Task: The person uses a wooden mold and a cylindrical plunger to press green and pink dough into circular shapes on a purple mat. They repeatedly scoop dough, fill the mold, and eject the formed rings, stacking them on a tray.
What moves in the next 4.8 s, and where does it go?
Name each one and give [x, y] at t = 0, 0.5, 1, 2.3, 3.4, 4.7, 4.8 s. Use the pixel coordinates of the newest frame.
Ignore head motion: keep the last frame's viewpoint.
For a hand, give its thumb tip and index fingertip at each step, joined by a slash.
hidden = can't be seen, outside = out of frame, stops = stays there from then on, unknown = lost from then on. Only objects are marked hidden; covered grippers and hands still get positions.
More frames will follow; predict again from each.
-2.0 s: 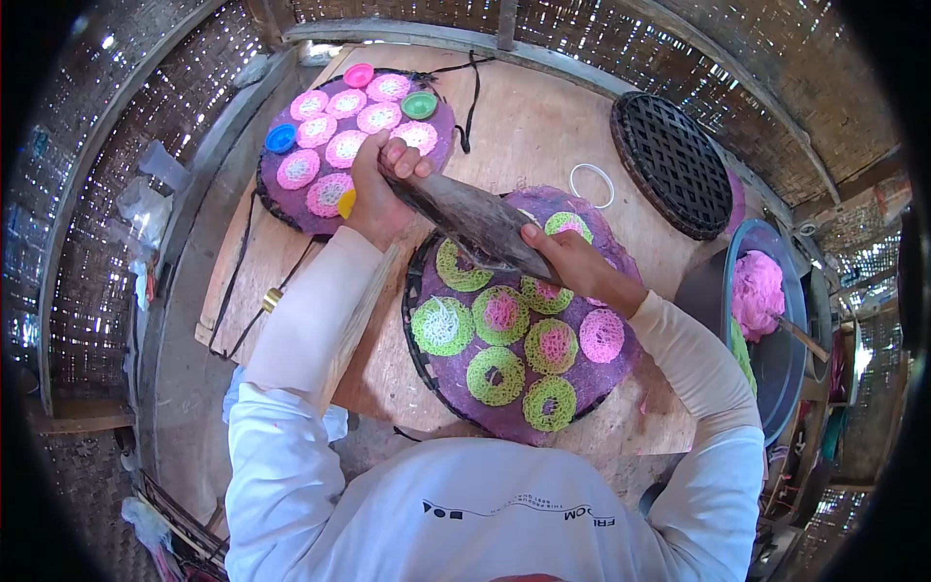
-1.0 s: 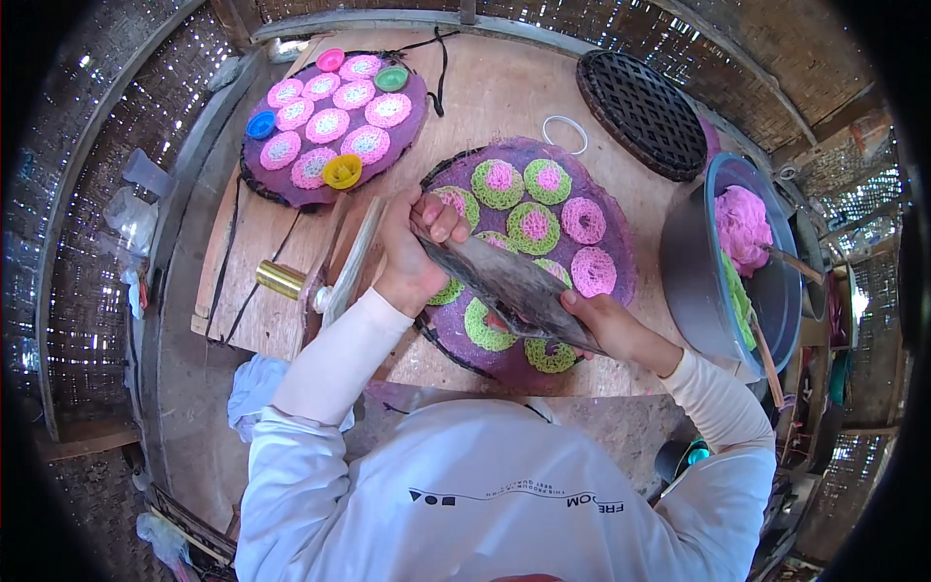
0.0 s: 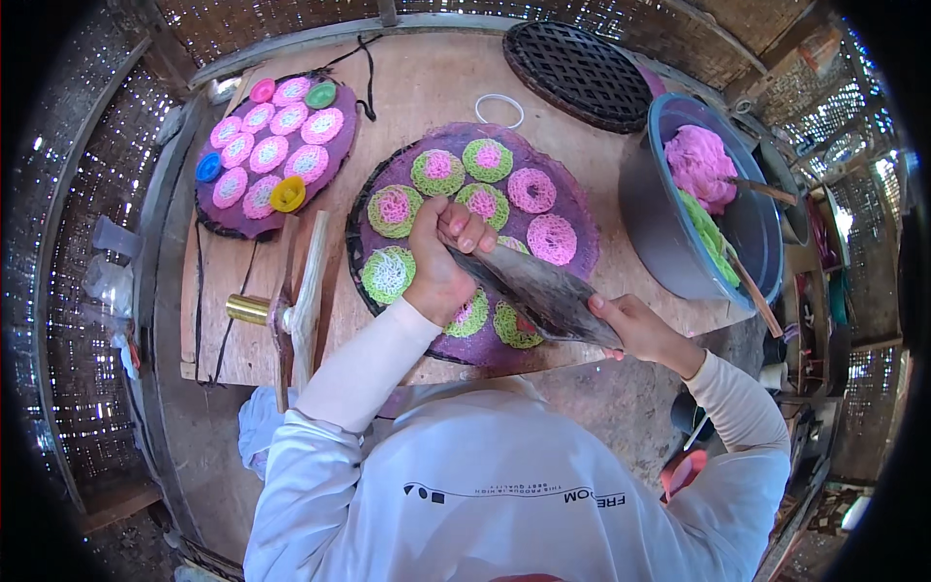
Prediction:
dark wooden plunger with white cylinder: [538, 287] [538, 277] [566, 232] [833, 243] [663, 98] [617, 77] [653, 88]
dark wooden dough mold with barrel: [529, 310] [528, 298] [533, 256] [671, 274] [653, 181] [637, 132] [667, 145]
wooden spatula with pink dough: [762, 189] [762, 189] [762, 189] hidden [778, 212] [763, 188] [759, 193]
left hand: [440, 193]/[444, 230] [444, 188]/[447, 226] [536, 275]/[540, 191] [680, 321]/[700, 257] [653, 112]/[625, 76] [638, 118]/[629, 93] [673, 129]/[665, 112]
right hand: [591, 298]/[599, 344] [584, 293]/[603, 334] [626, 270]/[600, 313] [883, 245]/[882, 241] [765, 202]/[766, 206] [796, 213]/[785, 207] [802, 223]/[788, 215]

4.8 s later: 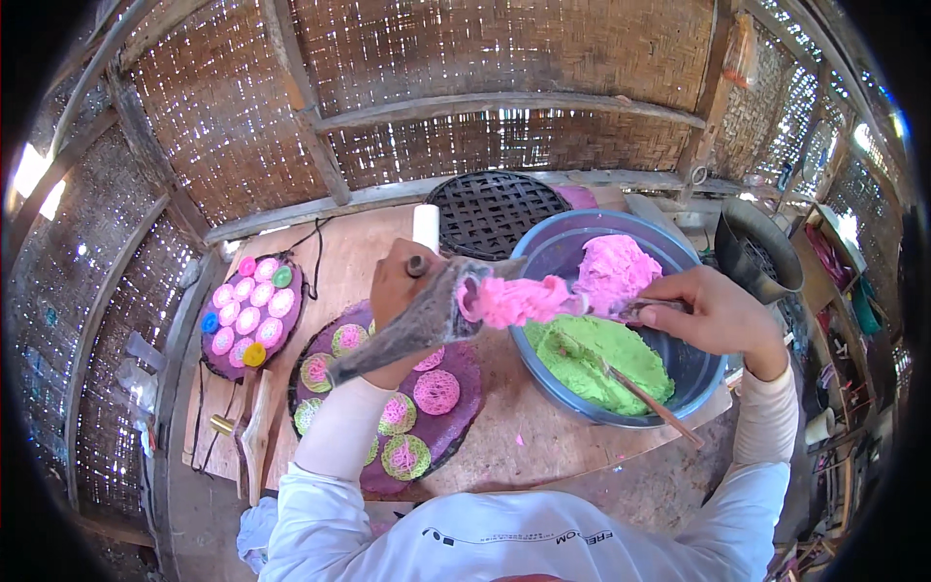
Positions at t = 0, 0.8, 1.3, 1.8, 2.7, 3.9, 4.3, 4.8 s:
dark wooden plunger with white cylinder: [422, 255] [352, 274] [327, 275] [341, 320] [381, 417] [355, 418] [341, 332] [440, 225]
dark wooden dough mold with barrel: [451, 301] [398, 327] [365, 298] [368, 260] [234, 373] [388, 438] [325, 360] [466, 222]
wooden spatula with pink dough: [589, 304] [531, 373] [521, 356] [527, 391] [669, 295] stops
left hand: [460, 282]/[440, 272] [403, 296]/[387, 297] [404, 291]/[375, 266] [388, 272]/[369, 244] [276, 341]/[282, 322] [412, 469]/[409, 437] [305, 390]/[277, 362] [341, 496]/[322, 479]
right hand: [649, 317]/[641, 312] [554, 410]/[555, 383] [551, 406]/[569, 387] [555, 423]/[562, 408] [500, 409]/[456, 425] [397, 468]/[394, 384] [382, 401]/[379, 377] [460, 252]/[495, 236]

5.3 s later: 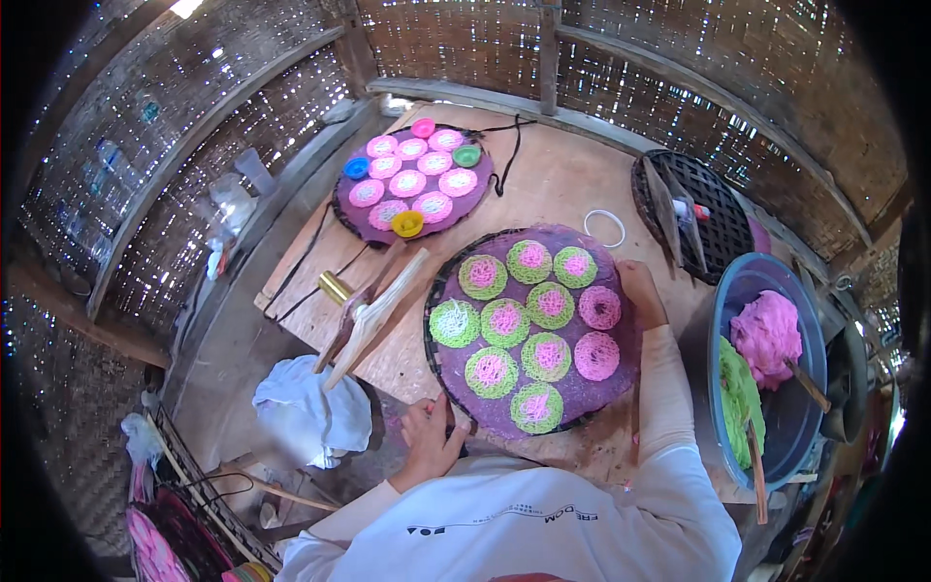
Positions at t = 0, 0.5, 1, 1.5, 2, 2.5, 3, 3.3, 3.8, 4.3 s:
pale wooden press with brass barrel: [367, 311] [367, 311] [367, 311] [367, 311] [450, 301] [580, 370] [534, 373] [518, 372] [516, 372] [582, 383]
left hand: [468, 429]/[442, 396] [439, 315]/[430, 299] [472, 257]/[470, 253] [342, 306]/[367, 276] [455, 337]/[449, 288] [413, 217]/[483, 191] [443, 268]/[451, 287] [430, 272]/[434, 297] [414, 254]/[421, 286] [507, 278]/[507, 305]
right hand: [617, 261]/[613, 271] [657, 336]/[637, 338] [635, 410]/[620, 399] [624, 400]/[630, 383] [514, 408]/[526, 347] [623, 412]/[581, 432] [586, 376]/[580, 424] [560, 384]/[576, 427] [571, 390]/[579, 417] [620, 394]/[632, 438]

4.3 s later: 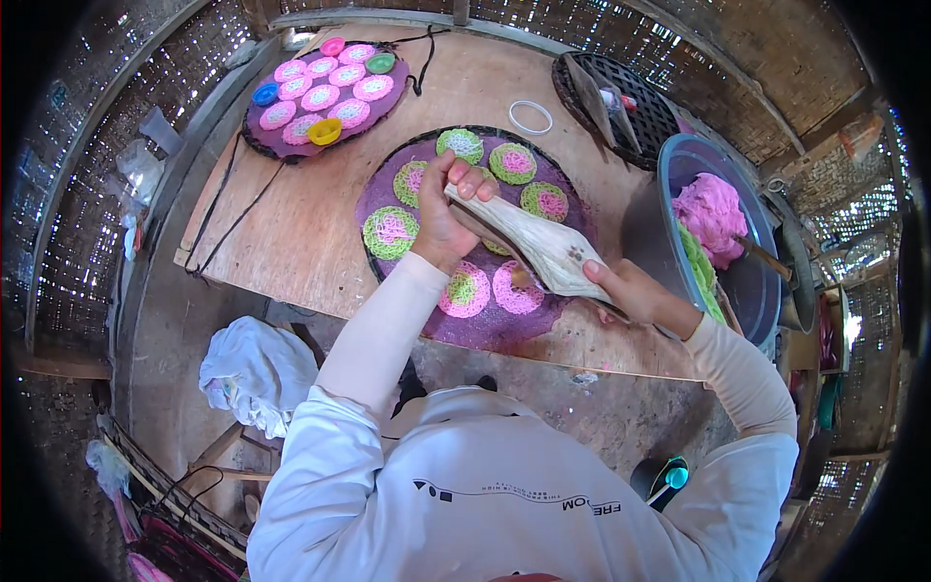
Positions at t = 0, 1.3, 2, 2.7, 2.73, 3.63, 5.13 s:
pale wooden press with brass barrel: [545, 250] [519, 95] [529, 95] stops
tray with purple mat and green-pink dough rings: [473, 236] [473, 236] [471, 233] [338, 72] [331, 75] [317, 88] [317, 88]
left hand: [444, 153]/[448, 181] [386, 322]/[349, 289] [381, 285]/[366, 283] [201, 100]/[239, 104] [204, 99]/[241, 103] [227, 181]/[268, 149] [283, 577]/outside
right hand: [585, 263]/[604, 314] [529, 118]/[558, 109] [563, 187]/[558, 188] [453, 48]/[450, 50] [447, 49]/[445, 51] [299, 103]/[279, 106] [240, 566]/[241, 557]

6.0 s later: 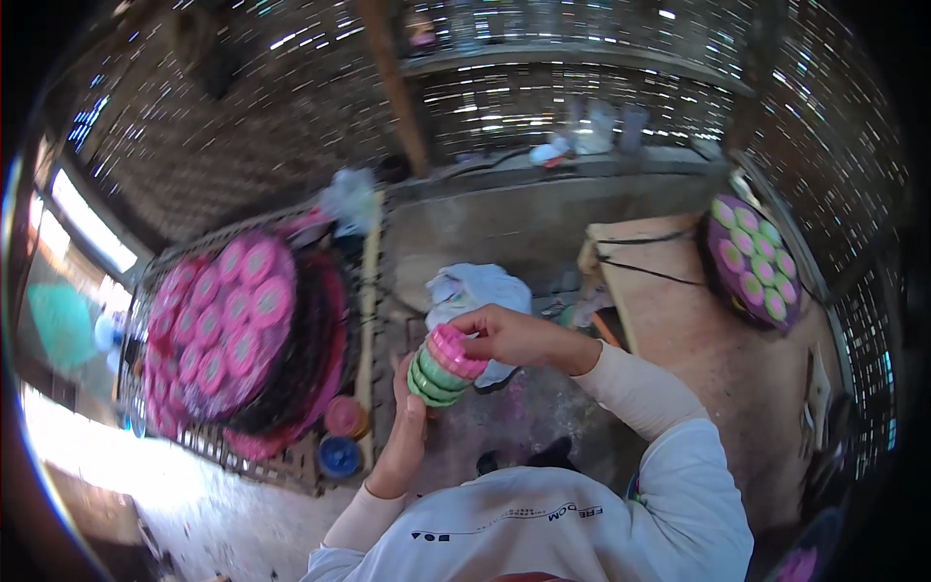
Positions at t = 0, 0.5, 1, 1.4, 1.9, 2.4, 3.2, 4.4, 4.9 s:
dark wooden plunger with white cylinder: [830, 442] [830, 442] [830, 442] [830, 442] [830, 442] [830, 442] [830, 442] [829, 378] [731, 361]
dark wooden dough mold with barrel: [838, 454] [838, 454] [838, 454] [838, 454] [838, 454] [838, 454] [838, 454] [826, 386] [717, 369]
small green plastic cup: [428, 387] [666, 289] [684, 263] [671, 247] [672, 253] [676, 263] [668, 280] [671, 318] [671, 318]
small green plastic cup: [435, 377] [701, 288] [721, 225] stops
small green plastic cup: [442, 368] [706, 291] [724, 224] [756, 204] [760, 212] stops
small pink plastic cup: [451, 358] [702, 300] [719, 231] [756, 214] [762, 221] [793, 297] [798, 282] stops
small pink plastic cup: [458, 348] [717, 297] [727, 225] [762, 206] [768, 215] [801, 288] [765, 306] stops
left hand: [407, 394]/[414, 357] [657, 270]/[673, 290] [681, 242]/[690, 269] [668, 226]/[678, 249] [673, 230]/[679, 253] [678, 238]/[684, 261] [677, 259]/[679, 281] [739, 391]/[752, 350] [724, 383]/[731, 357]
right hand: [444, 347]/[430, 351] [700, 285]/[687, 279] [730, 232]/[727, 229] [762, 217]/[761, 214] [772, 227]/[774, 228] [807, 300]/[807, 304] [779, 329]/[780, 329] [814, 438]/[829, 417] [847, 420]/[846, 421]

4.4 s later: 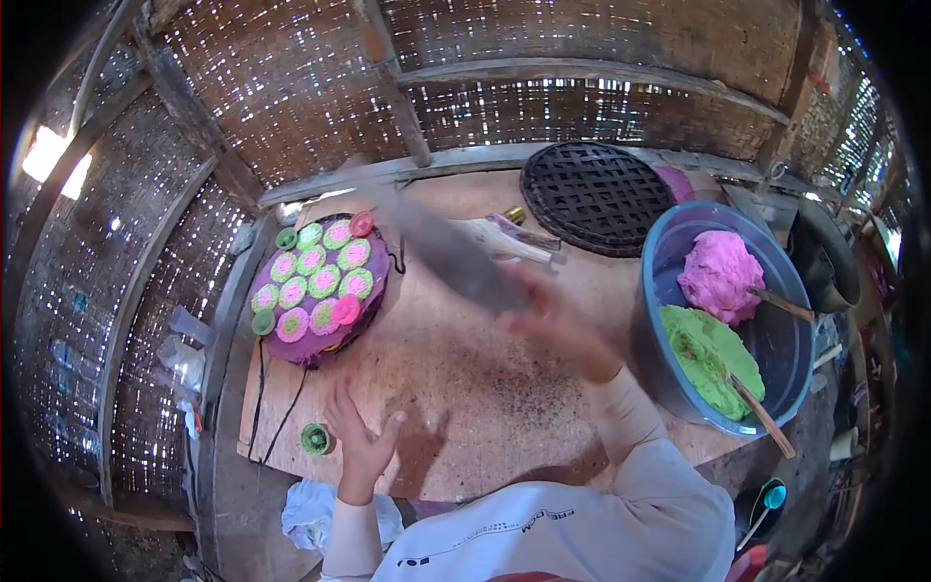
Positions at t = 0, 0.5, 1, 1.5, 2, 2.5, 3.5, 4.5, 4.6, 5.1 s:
dark wooden plunger with white cylinder: [448, 250] [377, 387] [210, 411] [263, 397] [255, 401] stops
dark wooden dough mold with barrel: [445, 272] [372, 418] [232, 442] [265, 428] [258, 431] stops
round black lattice tray: [598, 198] [598, 198] [602, 197] [576, 151] [447, 398] [450, 409] stops
left hand: [396, 413]/[355, 385] [391, 412]/[367, 394] [245, 441]/[244, 440] [272, 433]/[269, 437] [239, 423]/[223, 419] [308, 453]/[312, 459] unknown
right hand: [501, 319]/[499, 261] [540, 193]/[543, 191] [588, 201]/[614, 202] [556, 164]/[593, 166] [483, 464]/[500, 437] [473, 302]/[475, 288] outside unknown

